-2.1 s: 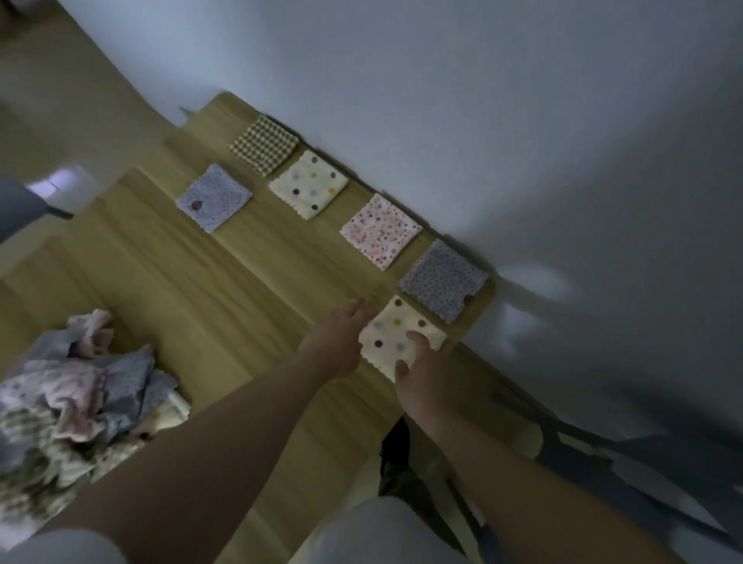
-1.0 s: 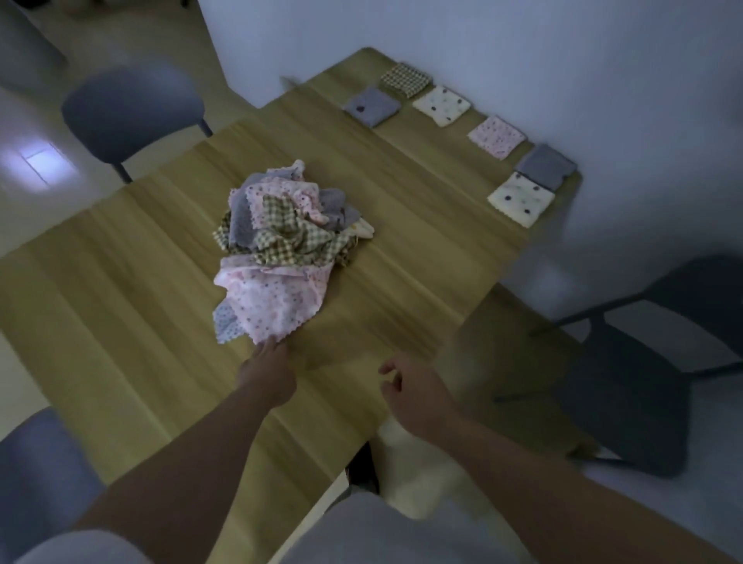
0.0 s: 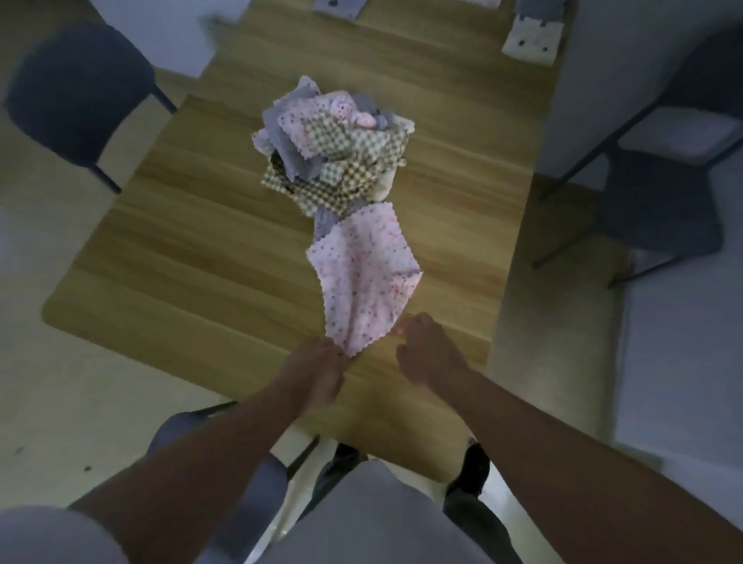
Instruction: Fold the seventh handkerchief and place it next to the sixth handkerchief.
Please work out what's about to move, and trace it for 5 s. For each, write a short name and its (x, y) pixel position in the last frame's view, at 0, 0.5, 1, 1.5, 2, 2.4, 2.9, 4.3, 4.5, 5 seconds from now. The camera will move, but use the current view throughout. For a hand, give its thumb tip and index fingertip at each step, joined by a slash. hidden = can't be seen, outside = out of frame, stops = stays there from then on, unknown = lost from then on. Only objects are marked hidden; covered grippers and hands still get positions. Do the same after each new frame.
pink floral handkerchief: (365, 274) (332, 315) (296, 371) (218, 393) (159, 457) (169, 450) (221, 397) (183, 438) (184, 433) (171, 437)
left hand: (325, 389)/(333, 383) (281, 366)/(295, 348) (281, 364)/(298, 356) (252, 348)/(258, 349) (211, 370)/(215, 366) (207, 345)/(206, 351) (247, 314)/(249, 312) (209, 335)/(206, 334) (204, 330)/(212, 321) (200, 327)/(199, 321)
right hand: (406, 344)/(396, 326) (359, 359)/(350, 319) (346, 346)/(354, 334) (315, 371)/(319, 378) (280, 411)/(282, 419) (283, 403)/(294, 400) (319, 366)/(332, 354) (309, 394)/(314, 376) (308, 393)/(310, 375) (288, 394)/(293, 386)

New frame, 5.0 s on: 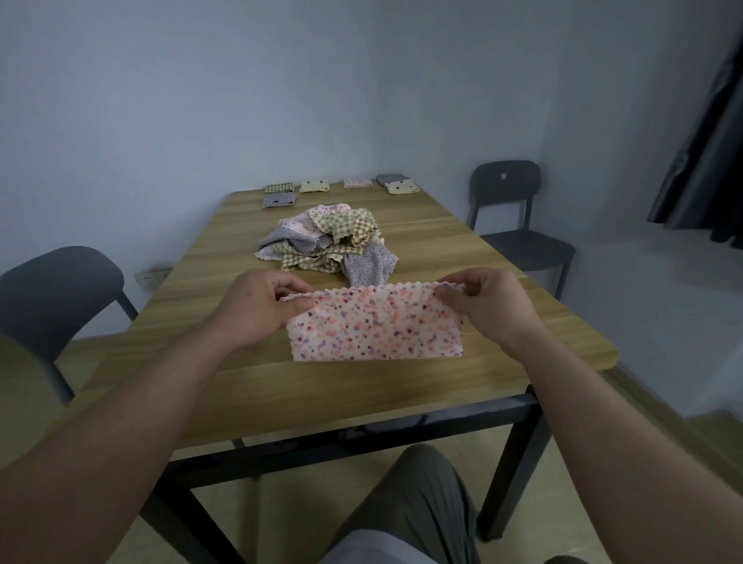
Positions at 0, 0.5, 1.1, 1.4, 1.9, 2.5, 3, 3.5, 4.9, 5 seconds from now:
pink floral handkerchief: (376, 323) (375, 322) (374, 325) (363, 324) (352, 266) (363, 335) (369, 343) (367, 345) (373, 338) (375, 339)
left hand: (316, 302)/(315, 293) (311, 298)/(309, 295) (309, 299)/(315, 291) (312, 299)/(310, 296) (303, 267)/(303, 262) (313, 359)/(320, 350) (346, 322)/(350, 304) (362, 335)/(359, 313) (401, 360)/(371, 316) (402, 361)/(371, 316)
right hand: (441, 286)/(439, 284) (438, 302)/(437, 287) (436, 306)/(433, 294) (425, 298)/(426, 299) (412, 259)/(411, 257) (427, 346)/(421, 338) (401, 325)/(398, 324) (373, 333)/(375, 315) (414, 300)/(418, 295) (414, 300)/(423, 296)

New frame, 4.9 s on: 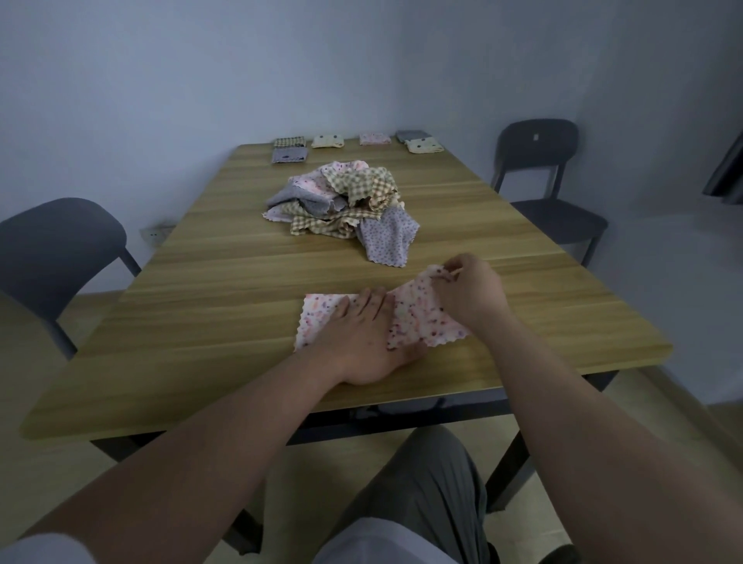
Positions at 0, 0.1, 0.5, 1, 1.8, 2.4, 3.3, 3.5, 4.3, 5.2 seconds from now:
pink floral handkerchief: (392, 316) (395, 317) (395, 319) (408, 316) (361, 328) (332, 335) (347, 335) (351, 330) (356, 326) (386, 192)
left hand: (424, 344)/(390, 291) (426, 345)/(390, 291) (428, 345)/(390, 291) (442, 349)/(399, 293) (314, 298)/(320, 270) (304, 305)/(308, 291) (339, 309)/(349, 291) (347, 320)/(351, 291) (330, 305)/(334, 295) (368, 180)/(368, 176)
right hand: (441, 275)/(445, 270) (441, 276)/(450, 271) (448, 283)/(461, 304) (445, 254)/(452, 283) (389, 258)/(403, 282) (330, 291)/(337, 305) (354, 297)/(352, 303) (357, 315)/(356, 299) (384, 310)/(391, 318) (411, 167)/(412, 178)

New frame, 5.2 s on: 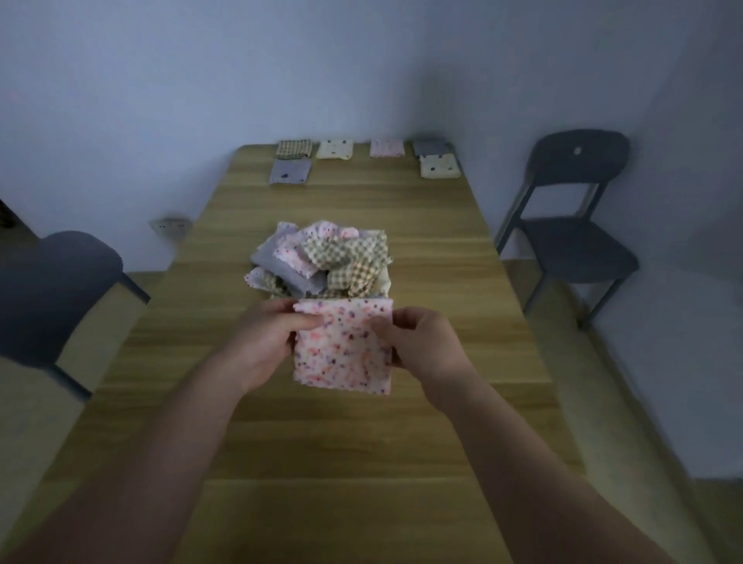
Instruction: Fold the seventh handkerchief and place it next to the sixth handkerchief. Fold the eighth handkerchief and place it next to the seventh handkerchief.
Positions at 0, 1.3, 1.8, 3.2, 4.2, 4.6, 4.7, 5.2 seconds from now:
pink floral handkerchief: (342, 344) outside (608, 152) (449, 180) stops
left hand: (325, 327)/(328, 313) (718, 192)/outside (596, 154)/(592, 128) (435, 185)/(428, 173) (448, 176)/(436, 170) (521, 178)/(510, 173) (531, 184)/(521, 179) (515, 282)/(513, 274)
right hand: (372, 319)/(373, 329) outside (629, 161)/(605, 149) (464, 175)/(455, 178) (482, 160)/(473, 159) (518, 166)/(510, 167) (529, 167)/(520, 170) (552, 238)/(551, 241)

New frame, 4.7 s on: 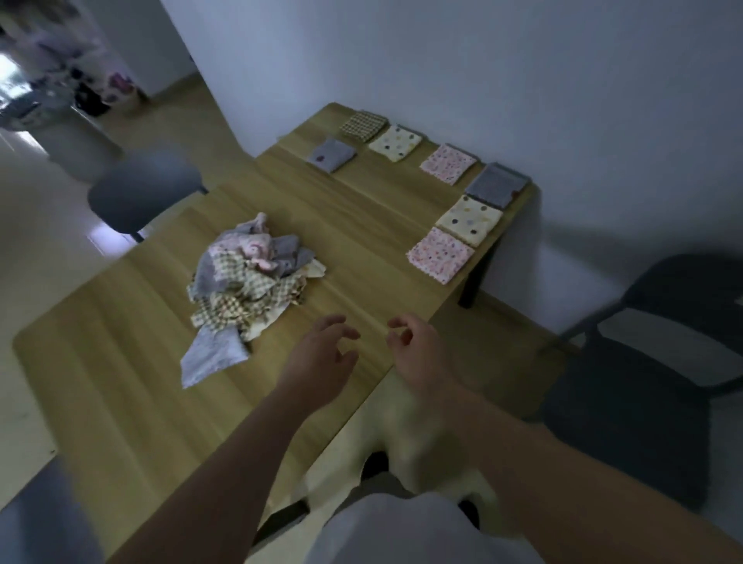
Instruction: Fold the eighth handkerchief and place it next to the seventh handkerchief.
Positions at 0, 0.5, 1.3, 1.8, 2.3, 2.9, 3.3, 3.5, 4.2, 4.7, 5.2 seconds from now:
lavender-gray speckled handkerchief: (212, 354) (212, 354) (212, 354) (212, 354) (212, 354) (133, 379) (66, 392) (53, 389) (40, 403) (125, 383) (135, 368)
left hand: (357, 352)/(360, 336) (210, 430)/(214, 423) (29, 512)/(34, 509) (90, 422)/(108, 414) (152, 406)/(171, 390) (82, 404)/(84, 406) outside outside outside (59, 326)/(67, 324) (75, 326)/(65, 332)
right hand: (391, 329)/(389, 322) (263, 425)/(257, 427) outside/(75, 561) (82, 498)/(91, 496) (131, 468)/(143, 462) (68, 463)/(79, 460) (14, 420)/(25, 414) (7, 430)/(2, 429) outside (69, 409)/(72, 419) (89, 406)/(105, 397)

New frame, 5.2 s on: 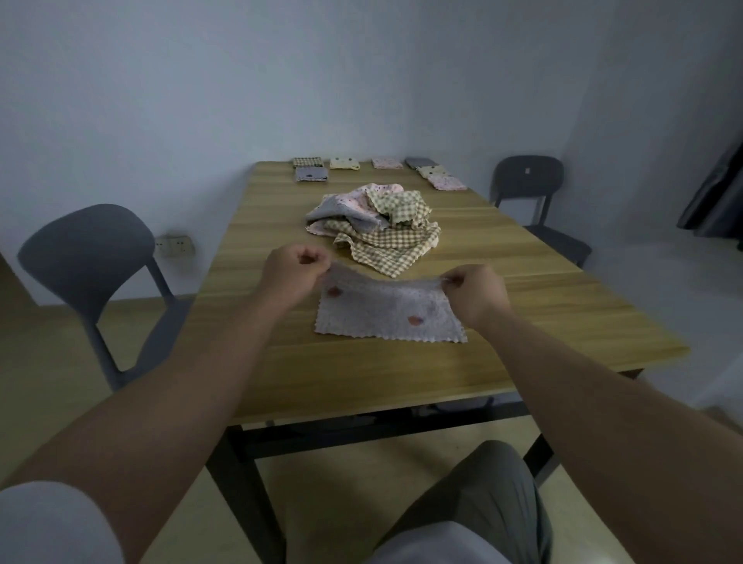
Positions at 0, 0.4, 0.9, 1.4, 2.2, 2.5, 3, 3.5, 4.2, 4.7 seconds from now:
lavender-gray speckled handkerchief: (388, 307) (387, 313) (391, 314) (391, 315) (391, 316) (391, 315) (393, 315) (393, 317) (402, 318) (399, 311)
left hand: (330, 261)/(331, 265) (331, 307)/(334, 306) (327, 310)/(332, 314) (327, 315)/(328, 320) (328, 317)/(327, 322) (329, 319)/(326, 324) (345, 299)/(342, 302) (387, 303)/(382, 285) (374, 305)/(350, 278) (424, 338)/(391, 290)
right hand: (453, 278)/(444, 279) (451, 322)/(440, 319) (451, 326)/(450, 332) (447, 329)/(452, 336) (449, 324)/(455, 335) (449, 330)/(453, 336) (451, 314)/(450, 312) (407, 307)/(413, 290) (459, 307)/(476, 305) (449, 293)/(454, 295)

